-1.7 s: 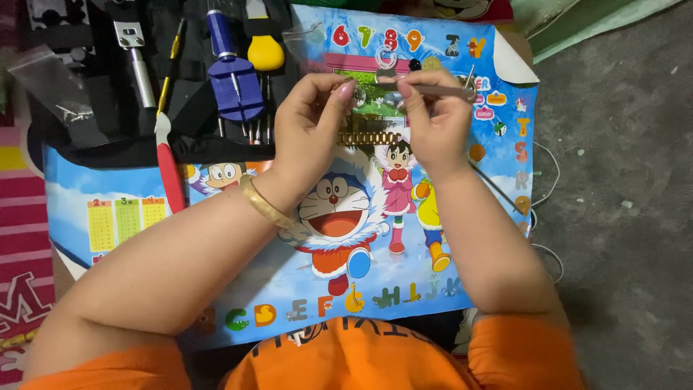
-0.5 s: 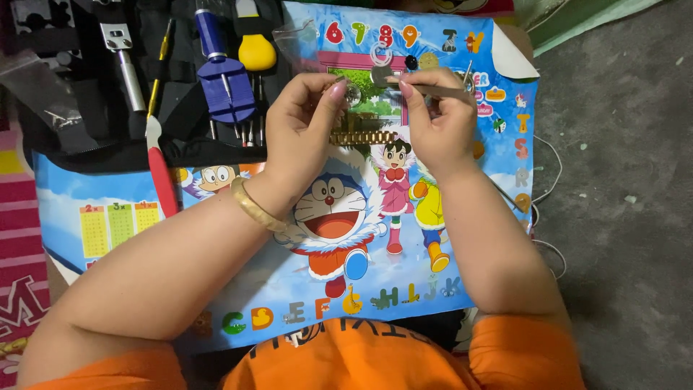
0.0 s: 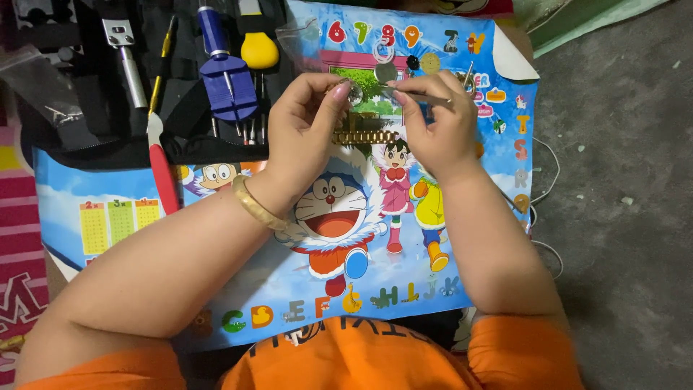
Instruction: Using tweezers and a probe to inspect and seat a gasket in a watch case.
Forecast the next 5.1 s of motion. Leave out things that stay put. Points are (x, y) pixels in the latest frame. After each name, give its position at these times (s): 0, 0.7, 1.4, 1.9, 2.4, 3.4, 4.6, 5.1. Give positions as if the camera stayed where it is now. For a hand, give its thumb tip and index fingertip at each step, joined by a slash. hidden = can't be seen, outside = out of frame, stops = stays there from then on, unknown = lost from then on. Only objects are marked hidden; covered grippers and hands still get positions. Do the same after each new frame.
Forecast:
metal tweezers: (418, 97) (400, 103) (445, 84) (430, 92) (440, 90) (458, 84) (430, 96) (420, 105)
right hand: (401, 91)/(395, 86) (379, 101)/(373, 90) (425, 78)/(423, 76) (411, 87)/(405, 86) (416, 86)/(412, 84) (432, 80)/(433, 78) (413, 92)/(407, 86) (409, 99)/(404, 96)

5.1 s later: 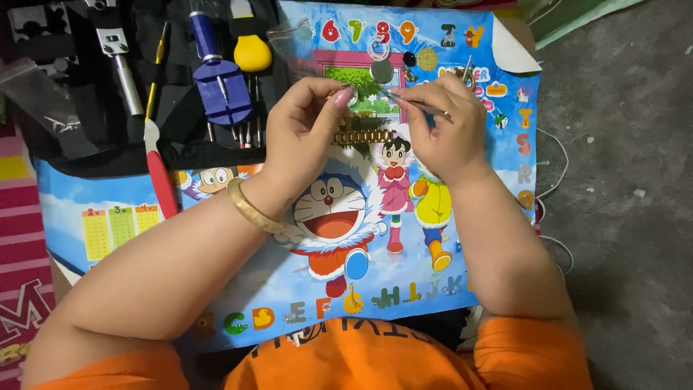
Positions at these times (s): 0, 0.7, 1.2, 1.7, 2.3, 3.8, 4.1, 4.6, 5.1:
metal tweezers: (416, 103) (443, 99) (442, 85) (396, 112) (393, 111) (465, 98) (476, 158) (454, 185) (458, 176)
small gold watch case: (339, 89) (342, 89) (339, 88) (339, 90) (341, 90) (349, 107) (382, 150) (392, 189) (389, 169)
left hand: (346, 96)/(346, 94) (348, 96)/(349, 96) (345, 94)/(346, 93) (346, 93)/(348, 86) (347, 91)/(347, 83) (363, 107)/(361, 98) (388, 156)/(393, 148) (400, 192)/(405, 185) (391, 170)/(397, 160)
right hand: (404, 97)/(398, 94) (423, 94)/(422, 93) (421, 83)/(416, 75) (374, 103)/(369, 93) (374, 102)/(365, 95) (457, 92)/(442, 89) (479, 153)/(457, 149) (463, 185)/(450, 184) (461, 174)/(452, 171)

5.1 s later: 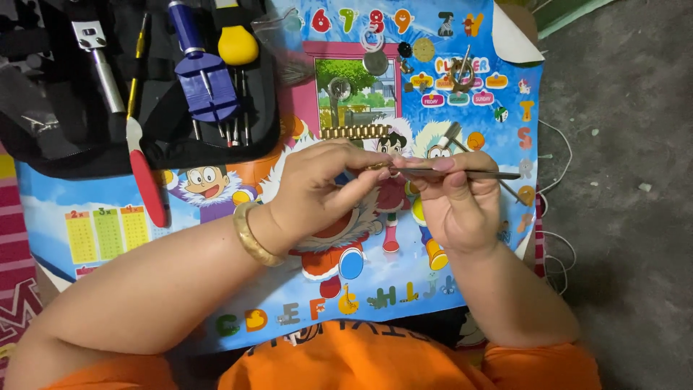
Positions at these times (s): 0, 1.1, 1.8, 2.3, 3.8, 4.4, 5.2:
metal tweezers: (453, 173) (446, 171) (437, 162) (446, 158) (445, 164) (448, 155) (450, 153)
right hand: (456, 171)/(446, 168) (443, 166)/(426, 165) (438, 156)/(423, 153) (444, 152)/(434, 148) (428, 156)/(416, 145) (437, 147)/(422, 142) (437, 146)/(422, 142)

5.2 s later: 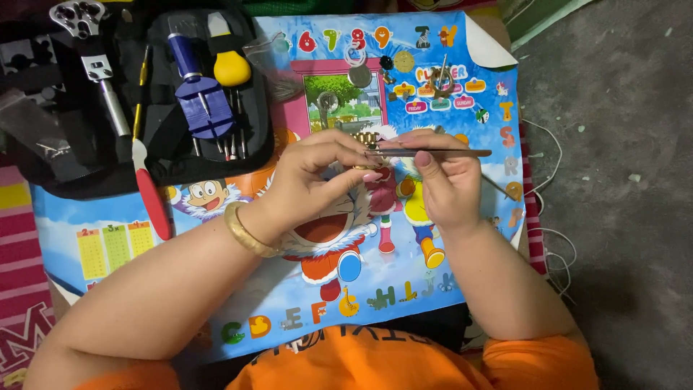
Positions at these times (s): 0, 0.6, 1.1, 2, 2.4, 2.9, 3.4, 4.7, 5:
metal tweezers: (431, 153) (434, 160) (434, 156) (435, 163) (431, 163) (433, 165) (438, 165) (430, 173) (430, 170)
right hand: (418, 147)/(405, 145) (410, 158)/(407, 154) (413, 154)/(409, 152) (420, 155)/(409, 159) (417, 158)/(409, 159) (417, 158)/(410, 161) (414, 158)/(406, 164) (404, 167)/(395, 169) (408, 166)/(401, 164)

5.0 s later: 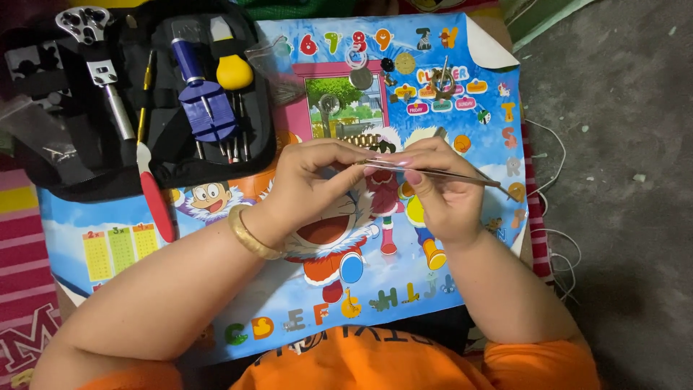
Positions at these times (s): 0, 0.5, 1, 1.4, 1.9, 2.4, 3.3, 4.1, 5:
metal tweezers: (431, 172) (455, 163) (430, 193) (428, 209) (429, 217) (427, 219) (474, 160) (375, 203) (375, 203)
small gold watch case: (365, 163) (369, 165) (375, 179) (375, 181) (375, 185) (375, 185) (363, 160) (354, 141) (359, 139)
small watchmaker's hammer: (475, 169) (475, 169) (475, 169) (475, 169) (475, 169) (475, 169) (475, 169) (463, 160) (406, 168)
left hand: (373, 166)/(373, 162) (377, 170)/(375, 164) (382, 183)/(380, 178) (381, 187)/(380, 179) (385, 195)/(384, 183) (387, 196)/(387, 182) (369, 166)/(366, 159) (362, 144)/(359, 133) (359, 141)/(358, 131)
right hand: (409, 168)/(402, 165) (431, 156)/(407, 156) (393, 180)/(384, 163) (392, 180)/(377, 174) (393, 184)/(379, 183) (389, 182)/(376, 184) (465, 156)/(431, 164) (454, 174)/(471, 148) (413, 165)/(399, 152)

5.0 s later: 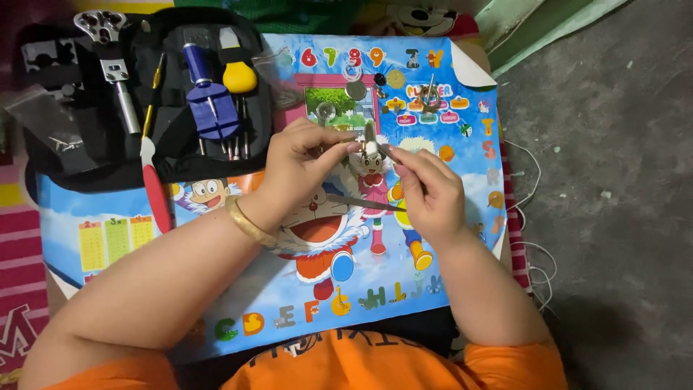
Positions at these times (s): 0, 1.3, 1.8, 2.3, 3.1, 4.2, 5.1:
small watchmaker's hammer: (398, 165) (401, 161) (398, 163) (397, 163) (397, 163) (397, 165) (413, 164)
right hand: (404, 166)/(391, 153) (409, 166)/(395, 146) (405, 166)/(390, 150) (405, 167)/(389, 152) (405, 169)/(390, 153) (404, 170)/(389, 155) (419, 169)/(407, 151)

